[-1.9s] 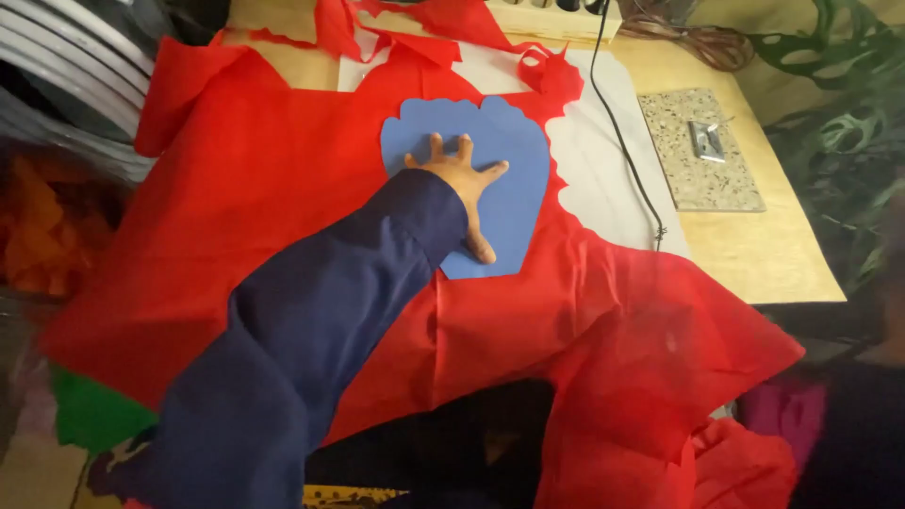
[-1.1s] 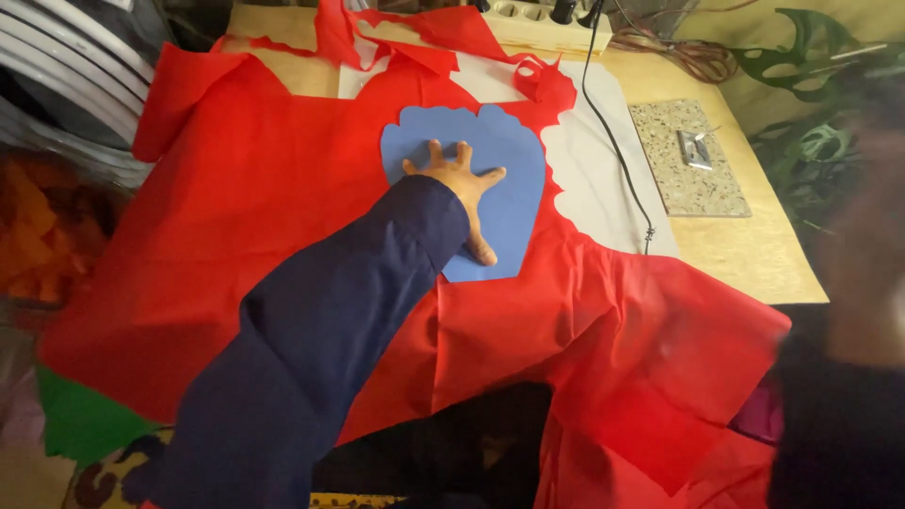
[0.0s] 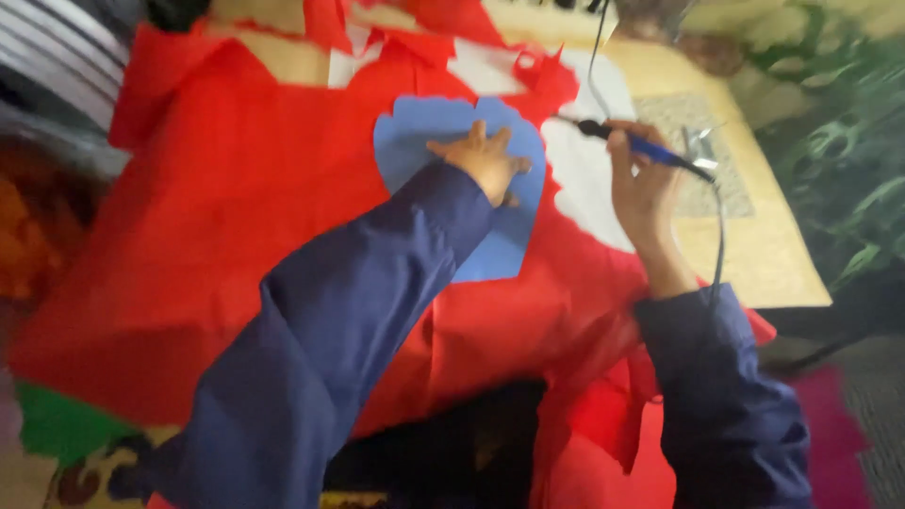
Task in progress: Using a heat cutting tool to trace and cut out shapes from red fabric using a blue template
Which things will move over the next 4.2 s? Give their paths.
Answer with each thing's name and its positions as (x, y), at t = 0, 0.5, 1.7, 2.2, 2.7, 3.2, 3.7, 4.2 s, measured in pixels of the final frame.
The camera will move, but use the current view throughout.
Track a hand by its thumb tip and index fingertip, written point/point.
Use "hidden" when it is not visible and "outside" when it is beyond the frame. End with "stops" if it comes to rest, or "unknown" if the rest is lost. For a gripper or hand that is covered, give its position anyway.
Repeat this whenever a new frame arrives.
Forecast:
blue and black heat cutting tool: (639, 144) (624, 130) (619, 119) (626, 124) (616, 150) (608, 167) (607, 187) (601, 199)
left hand: (510, 198)/(525, 173) (516, 208)/(524, 155) (516, 212)/(519, 146) (518, 210)/(519, 153) (520, 213)/(521, 152) (521, 217)/(527, 156) (517, 215)/(529, 164) (519, 210)/(526, 172)
right hand: (618, 133)/(612, 126) (604, 120)/(601, 114) (603, 110)/(599, 114) (609, 116)/(605, 120) (591, 140)/(592, 134) (585, 161)/(589, 155) (583, 174)/(585, 170) (577, 187)/(581, 184)

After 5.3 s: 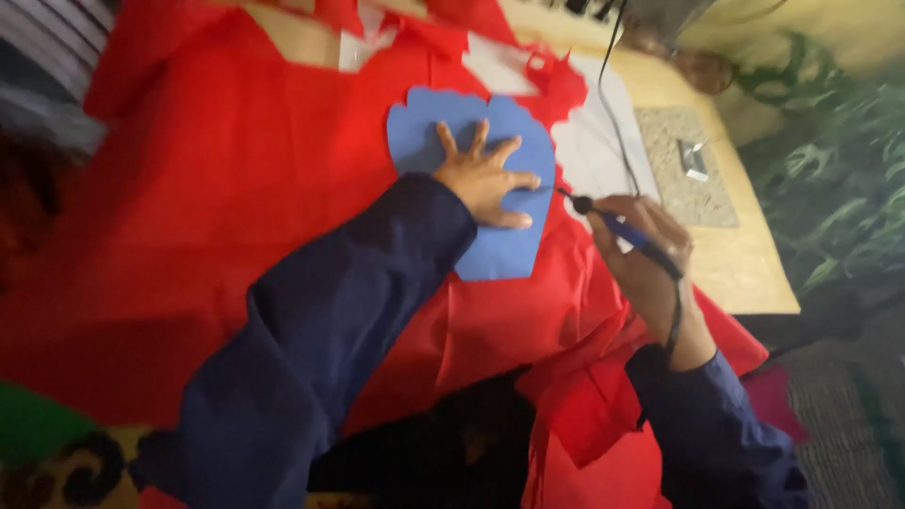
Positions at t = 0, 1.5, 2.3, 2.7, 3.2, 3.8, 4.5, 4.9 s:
blue and black heat cutting tool: (621, 229) (604, 276) (599, 291) (597, 312) (582, 340) (590, 366) (759, 220) (667, 161)
left hand: (526, 220)/(531, 189) (531, 232)/(536, 183) (527, 241)/(528, 216) (525, 254)/(531, 213) (526, 254)/(534, 212) (527, 254)/(533, 211) (530, 261)/(547, 191) (512, 255)/(538, 191)
right hand: (590, 213)/(596, 207) (575, 250)/(578, 250) (567, 266)/(574, 262) (563, 280)/(571, 278) (554, 313)/(560, 306) (555, 336)/(563, 325) (745, 214)/(728, 201) (638, 154)/(654, 146)

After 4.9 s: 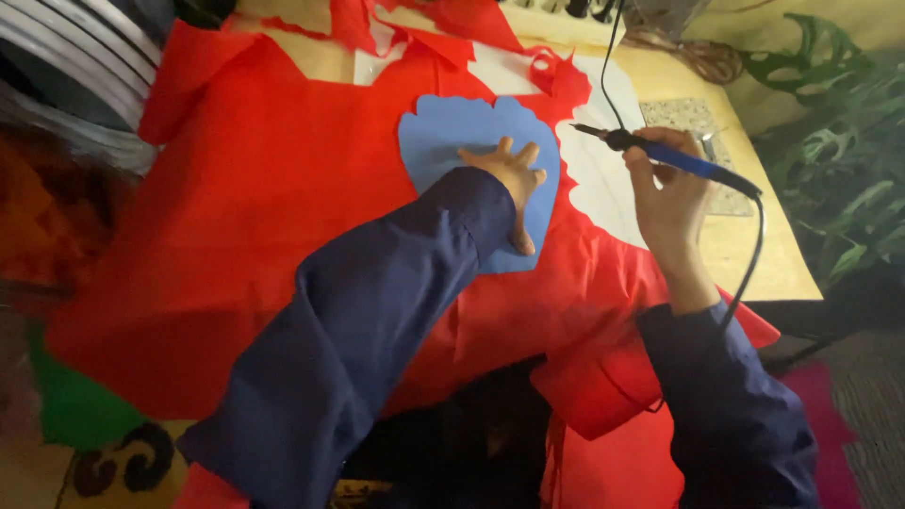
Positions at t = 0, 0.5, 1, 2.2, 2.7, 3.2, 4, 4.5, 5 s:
blue and black heat cutting tool: (662, 153) (644, 164) (634, 165) (604, 217) (600, 236) (588, 258) (584, 291) (584, 313) (588, 336)
left hand: (519, 250)/(543, 189) (523, 245)/(547, 178) (528, 254)/(544, 180) (526, 253)/(545, 195) (524, 252)/(541, 199) (527, 251)/(537, 207) (531, 250)/(534, 217) (522, 259)/(534, 222) (526, 263)/(539, 216)
right hand: (634, 148)/(648, 138) (614, 154)/(621, 149) (607, 155)/(612, 152) (576, 202)/(589, 196) (569, 219)/(582, 217) (559, 235)/(570, 235) (548, 266)/(564, 263) (555, 286)/(563, 284) (556, 303)/(563, 306)

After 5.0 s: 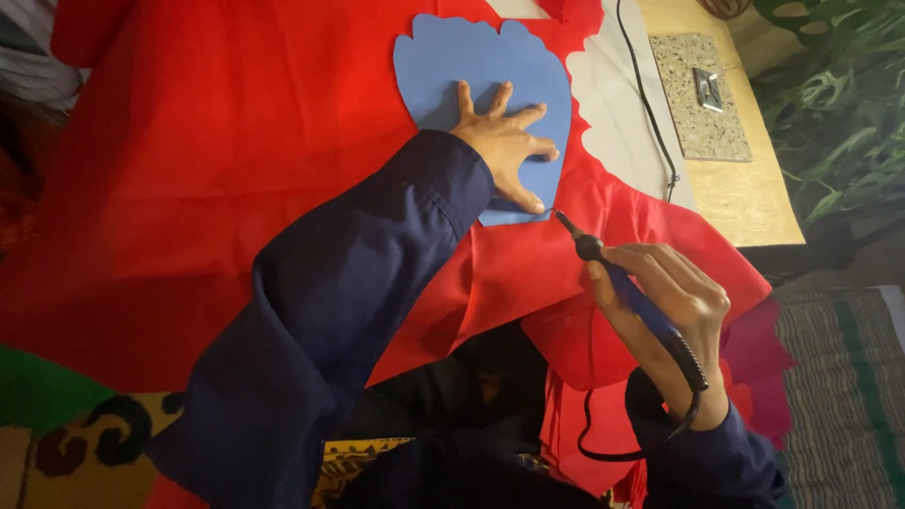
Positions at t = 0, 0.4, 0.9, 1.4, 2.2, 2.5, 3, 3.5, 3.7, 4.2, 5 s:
blue and black heat cutting tool: (631, 294) (634, 305) (752, 254) (663, 158) (653, 128) (646, 128) (643, 124) (634, 141) (630, 152) (629, 181) (625, 213)
left hand: (541, 214)/(551, 162) (541, 213)/(551, 163) (542, 214)/(552, 160) (539, 221)/(557, 149) (541, 221)/(557, 147) (541, 220)/(557, 148) (539, 219)/(558, 147) (541, 220)/(558, 147) (544, 222)/(560, 147) (540, 219)/(558, 148) (540, 220)/(554, 153)
right hand: (594, 259)/(602, 261) (596, 269)/(602, 272) (708, 218)/(733, 207) (634, 138)/(646, 133) (626, 112)/(638, 104) (617, 111)/(630, 99) (616, 109)/(627, 97) (611, 124)/(620, 117) (609, 133)/(616, 129) (603, 158)/(613, 161) (604, 181)/(608, 189)

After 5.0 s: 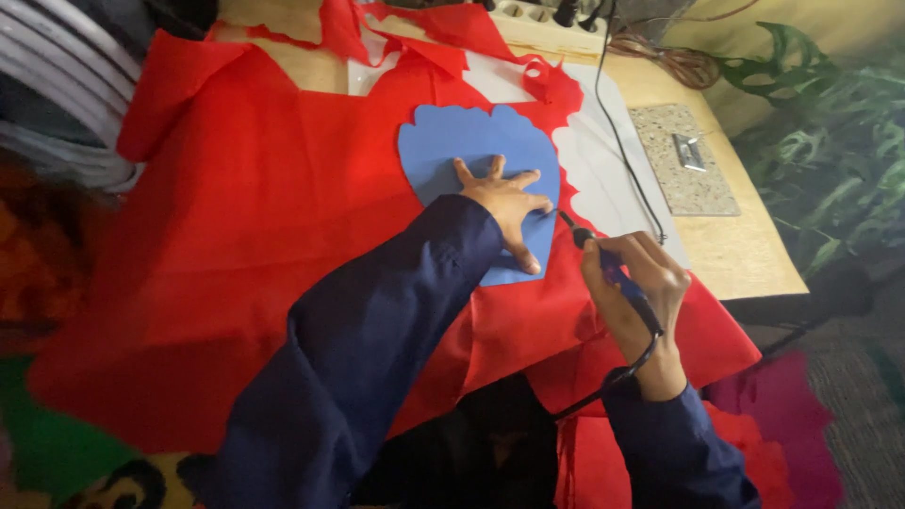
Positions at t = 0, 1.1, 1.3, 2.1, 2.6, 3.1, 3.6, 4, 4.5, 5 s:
blue and black heat cutting tool: (611, 267) (615, 291) (661, 279) (634, 218) (626, 214) (627, 219) (624, 236) (623, 257) (626, 279) (655, 274)
right hand: (589, 239)/(594, 246) (597, 261)/(598, 268) (633, 248)/(633, 253) (609, 204)/(618, 192) (603, 203)/(611, 192) (606, 205)/(611, 195) (598, 221)/(603, 214) (599, 240)/(603, 233) (597, 257)/(600, 251) (622, 246)/(619, 248)

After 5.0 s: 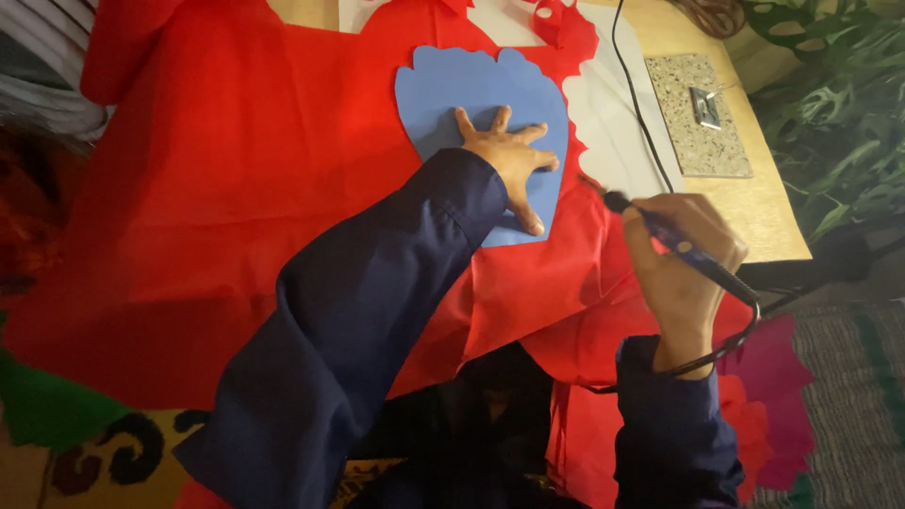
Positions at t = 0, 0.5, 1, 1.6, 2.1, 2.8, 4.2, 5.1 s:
blue and black heat cutting tool: (669, 238) (643, 176) (637, 174) (637, 210) (631, 240) (632, 278) (633, 330) (695, 298)
right hand: (635, 207)/(633, 209) (620, 159)/(627, 150) (614, 154)/(620, 147) (607, 187)/(615, 182) (598, 212)/(608, 210) (597, 247)/(606, 243) (594, 289)/(603, 288) (657, 269)/(684, 260)

